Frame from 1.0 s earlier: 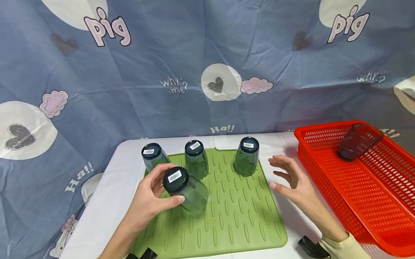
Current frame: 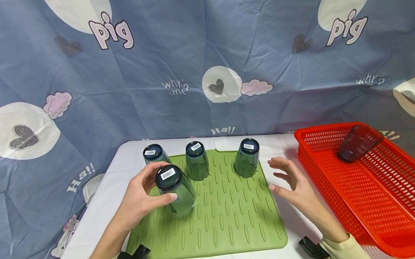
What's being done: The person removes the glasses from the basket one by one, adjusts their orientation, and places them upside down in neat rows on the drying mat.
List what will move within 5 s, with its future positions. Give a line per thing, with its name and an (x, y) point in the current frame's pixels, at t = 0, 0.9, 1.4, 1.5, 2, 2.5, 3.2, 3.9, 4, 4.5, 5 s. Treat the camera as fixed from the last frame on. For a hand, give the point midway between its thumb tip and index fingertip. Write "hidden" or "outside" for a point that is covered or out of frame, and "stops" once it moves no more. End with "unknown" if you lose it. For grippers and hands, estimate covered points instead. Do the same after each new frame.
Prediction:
dark translucent drinking glass: (176, 190) (164, 185) (159, 185) (159, 184) (153, 187) (149, 193) (151, 204) stops
left hand: (168, 179) (157, 175) (152, 175) (151, 174) (147, 177) (143, 184) (145, 196) stops

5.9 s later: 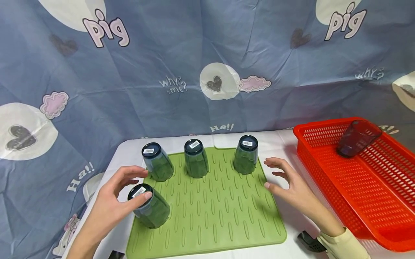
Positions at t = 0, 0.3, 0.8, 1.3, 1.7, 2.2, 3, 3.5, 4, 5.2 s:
left hand: (144, 182) (149, 183) (165, 188) (189, 196) (198, 200) (198, 198) (199, 197) (197, 194) (194, 195) (199, 201)
right hand: (262, 173) (262, 173) (262, 172) (265, 170) (265, 170) (264, 171) (263, 172) (263, 173) (263, 173) (280, 175)

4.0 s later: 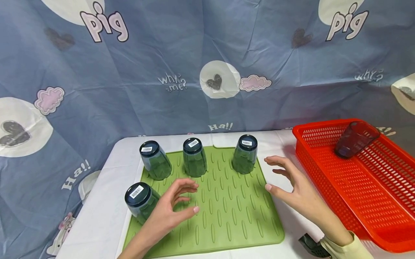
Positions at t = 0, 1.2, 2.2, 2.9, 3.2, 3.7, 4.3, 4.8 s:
left hand: (193, 194) (198, 200) (200, 201) (199, 201) (200, 202) stops
right hand: (262, 173) (280, 176) (306, 165) (322, 146) (332, 142) (347, 135) (363, 126) (365, 124)

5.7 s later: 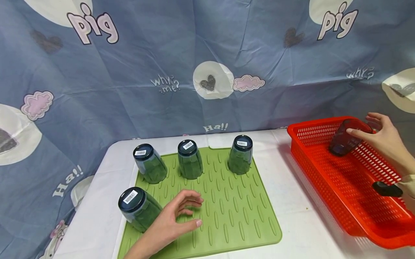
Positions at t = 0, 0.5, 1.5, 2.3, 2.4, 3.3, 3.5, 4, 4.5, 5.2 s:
dark translucent drinking glass: (349, 137) (349, 137) (348, 137) (350, 139) (351, 138) (350, 133) (350, 131) (349, 128) (347, 125) (346, 125)
right hand: (355, 120) (354, 123) (350, 127) (354, 127) (356, 126) (351, 122) (353, 120) (353, 117) (353, 116) (361, 116)

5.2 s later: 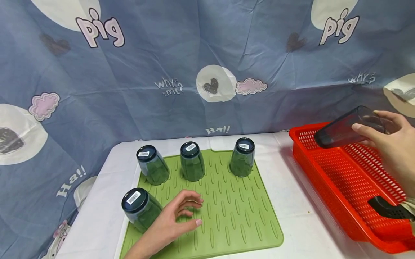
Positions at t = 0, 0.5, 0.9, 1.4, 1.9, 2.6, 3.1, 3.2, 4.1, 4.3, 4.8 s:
dark translucent drinking glass: (348, 129) (345, 131) (340, 134) (331, 138) (322, 142) (307, 147) (300, 151) (300, 152) (288, 157) (284, 159) (277, 163)
right hand: (363, 120) (363, 122) (361, 126) (354, 131) (345, 137) (328, 142) (321, 146) (320, 147) (307, 151) (302, 153) (295, 157)

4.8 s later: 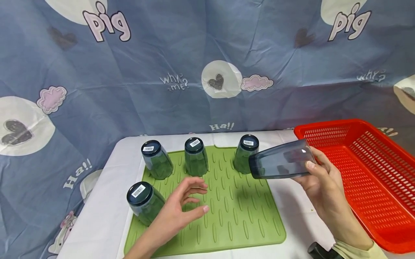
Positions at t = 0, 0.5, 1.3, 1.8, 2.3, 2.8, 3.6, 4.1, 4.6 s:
dark translucent drinking glass: (282, 161) (275, 166) (262, 174) (255, 180) (248, 186) (241, 191) (234, 197) stops
left hand: (203, 194) (205, 196) (209, 198) (211, 201) stops
right hand: (300, 155) (293, 158) (281, 166) (272, 172) (266, 177) (258, 183) (250, 189) stops

